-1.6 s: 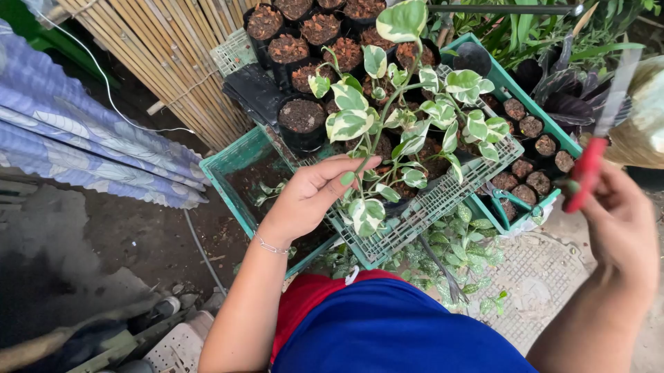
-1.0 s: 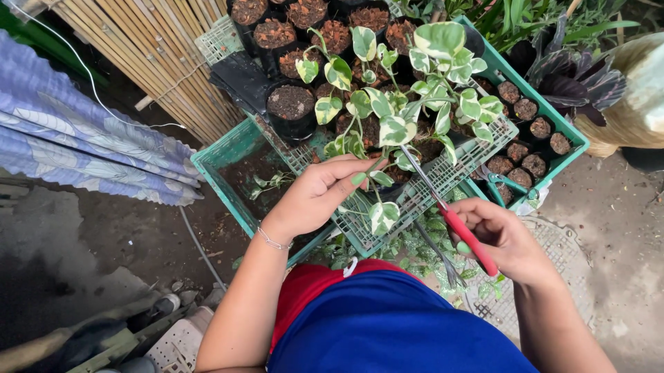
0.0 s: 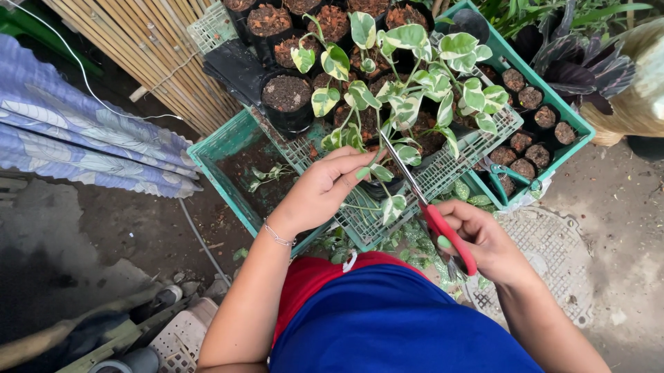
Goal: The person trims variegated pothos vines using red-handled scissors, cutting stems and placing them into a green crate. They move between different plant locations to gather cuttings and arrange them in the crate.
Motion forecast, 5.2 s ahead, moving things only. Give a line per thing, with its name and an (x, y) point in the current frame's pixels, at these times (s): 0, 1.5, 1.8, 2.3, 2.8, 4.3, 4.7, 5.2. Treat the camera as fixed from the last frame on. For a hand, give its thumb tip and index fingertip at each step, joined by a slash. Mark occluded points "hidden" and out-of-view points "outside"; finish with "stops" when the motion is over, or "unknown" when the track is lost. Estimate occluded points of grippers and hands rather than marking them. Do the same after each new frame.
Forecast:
red-handled scissors: (430, 211) (487, 161) (493, 145) stops
variegated pothos cutting: (399, 102) (315, 59) (310, 74) (303, 82) (348, 77) outside outside outside
left hand: (359, 176)/(379, 154) (337, 98)/(338, 103) (336, 113)/(337, 111) (330, 118)/(330, 117) (366, 112)/(362, 104) (428, 58)/(443, 27) outside outside
right hand: (438, 246)/(429, 218) (484, 139)/(491, 125) (508, 122)/(513, 118) (403, 102)/(404, 94) (393, 115)/(400, 113) (452, 99)/outside outside outside

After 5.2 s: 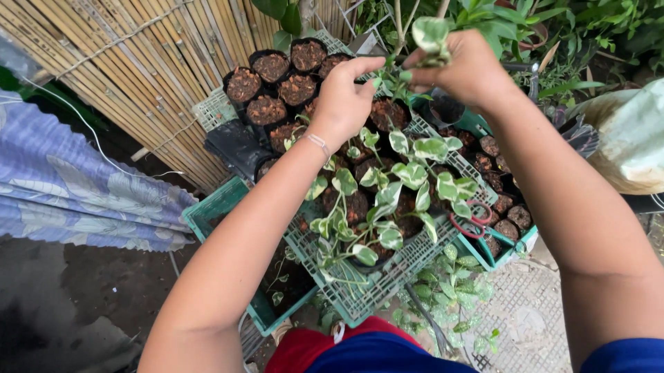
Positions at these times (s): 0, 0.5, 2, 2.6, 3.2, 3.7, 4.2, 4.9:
variegated pothos cutting: (423, 52) (394, 90) (395, 109) (399, 113) stops
left hand: (374, 81)/(382, 59) (357, 104)/(364, 64) (299, 154)/(290, 116) (239, 184)/(228, 154) (266, 232)/(257, 228) (232, 256)/(230, 254) (271, 275)/(272, 272) (272, 263)/(277, 263)
right hand: (410, 76)/(410, 65) (402, 104)/(406, 86) (399, 127)/(407, 117) (430, 97)/(424, 82) (395, 161)/(397, 150) (253, 291)/(263, 277) (273, 287)/(273, 288) (273, 265)/(275, 258)

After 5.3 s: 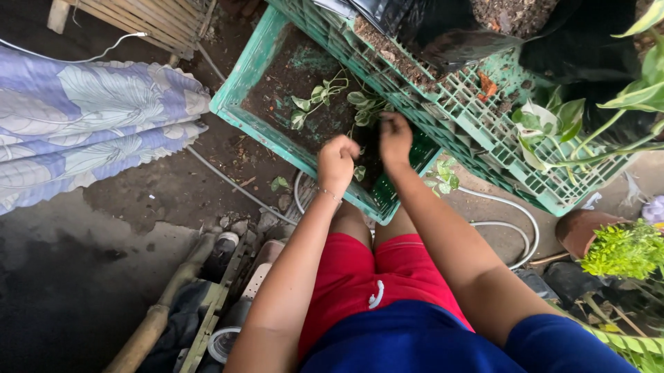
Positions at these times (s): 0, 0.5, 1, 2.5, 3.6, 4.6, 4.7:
leafy variegated pothos cutting: (367, 108) (369, 99) (329, 116) (514, 335) (420, 231) hidden hidden
left hand: (346, 150)/(355, 149) (349, 142)/(346, 133) (339, 142)/(332, 130) (509, 338)/(535, 317) (375, 254)/(379, 221) outside outside
right hand: (384, 118)/(382, 115) (381, 110)/(381, 107) (371, 149)/(367, 136) (663, 343)/outside (447, 303)/(435, 182) unknown

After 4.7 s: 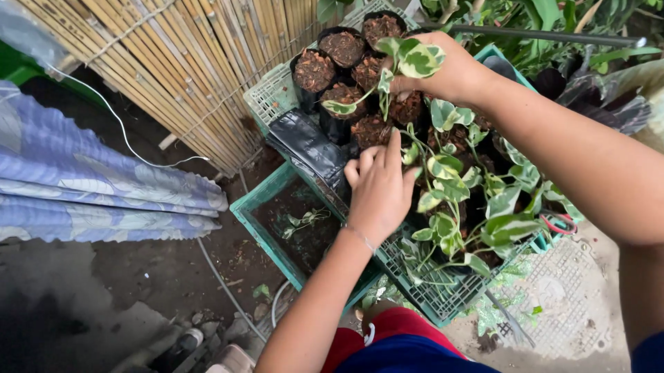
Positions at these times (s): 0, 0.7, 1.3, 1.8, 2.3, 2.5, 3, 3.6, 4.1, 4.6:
leafy variegated pothos cutting: (388, 73) (378, 100) (377, 119) (385, 119) (378, 126) (380, 130) (378, 124) (382, 120) stops
left hand: (416, 173)/(394, 132) (427, 183)/(406, 138) (422, 183)/(403, 136) (414, 182)/(406, 133) (409, 185)/(402, 134) (411, 186)/(402, 135) (411, 185)/(402, 134) (352, 153)/(347, 136) (321, 185)/(312, 183) (318, 243)/(313, 246)
right hand: (390, 88)/(386, 72) (378, 111)/(373, 98) (381, 123)/(384, 114) (391, 122)/(391, 114) (380, 126)/(380, 118) (386, 127)/(379, 121) (380, 129)/(378, 125) (409, 112)/(371, 86) (461, 141)/(453, 119) (389, 282)/(385, 270)

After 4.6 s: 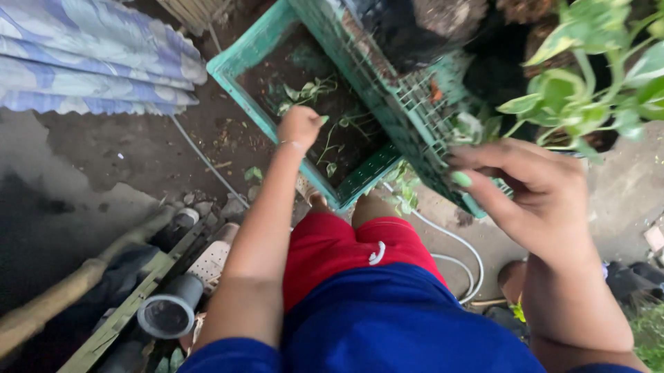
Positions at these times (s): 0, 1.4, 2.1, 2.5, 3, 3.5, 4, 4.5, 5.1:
thin small-leaved pothos cutting: (328, 150) hidden (308, 110) (281, 84) (321, 137) (538, 158) hidden (504, 123) (628, 112)
long-stemmed pothos cutting: (356, 122) (356, 122) (370, 122) (352, 136) (554, 69) outside outside outside outside
left hand: (324, 119)/(317, 123) (350, 161)/(341, 154) (316, 140)/(302, 123) (298, 127)/(300, 107) (365, 171)/(370, 102) (514, 183)/(539, 141) outside (469, 154)/(442, 119) (526, 152)/(523, 117)
right hand: (466, 172)/(463, 156) (351, 159)/(347, 147) (349, 129)/(348, 121) (348, 151)/(349, 140) (536, 197)/(549, 185) (637, 173)/outside outside outside outside

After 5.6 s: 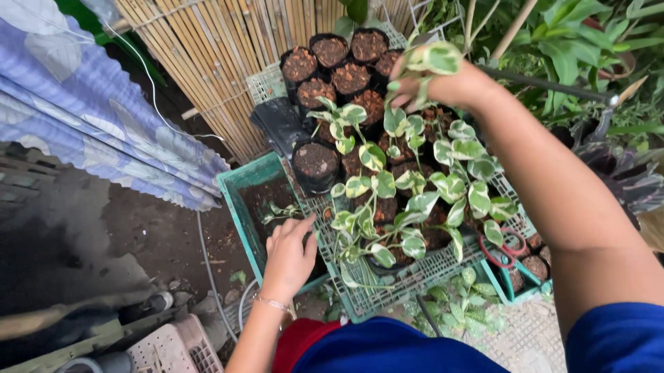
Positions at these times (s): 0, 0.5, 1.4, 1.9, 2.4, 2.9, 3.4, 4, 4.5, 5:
thin small-leaved pothos cutting: (342, 212) (342, 212) (342, 212) (342, 212) (342, 212) (340, 240) (278, 211) (436, 109) (449, 63) (423, 59)
long-stemmed pothos cutting: (427, 64) (372, 80) (367, 98) (367, 106) stops
left hand: (313, 238)/(316, 217) (325, 221)/(319, 201) (326, 220)/(324, 202) (324, 221)/(323, 204) (326, 239)/(325, 225) (331, 260)/(326, 249) (270, 230)/(269, 225) (401, 152)/(393, 143) (407, 103)/(396, 97) (342, 110)/(325, 88)
right hand: (395, 88)/(392, 82) (370, 87)/(363, 88) (370, 111)/(365, 106) (368, 117)/(363, 109) (376, 114)/(366, 105) (399, 85)/(381, 69) (402, 147)/(391, 139) (405, 165)/(391, 105) (420, 82)/(419, 59) (412, 79)/(408, 64)

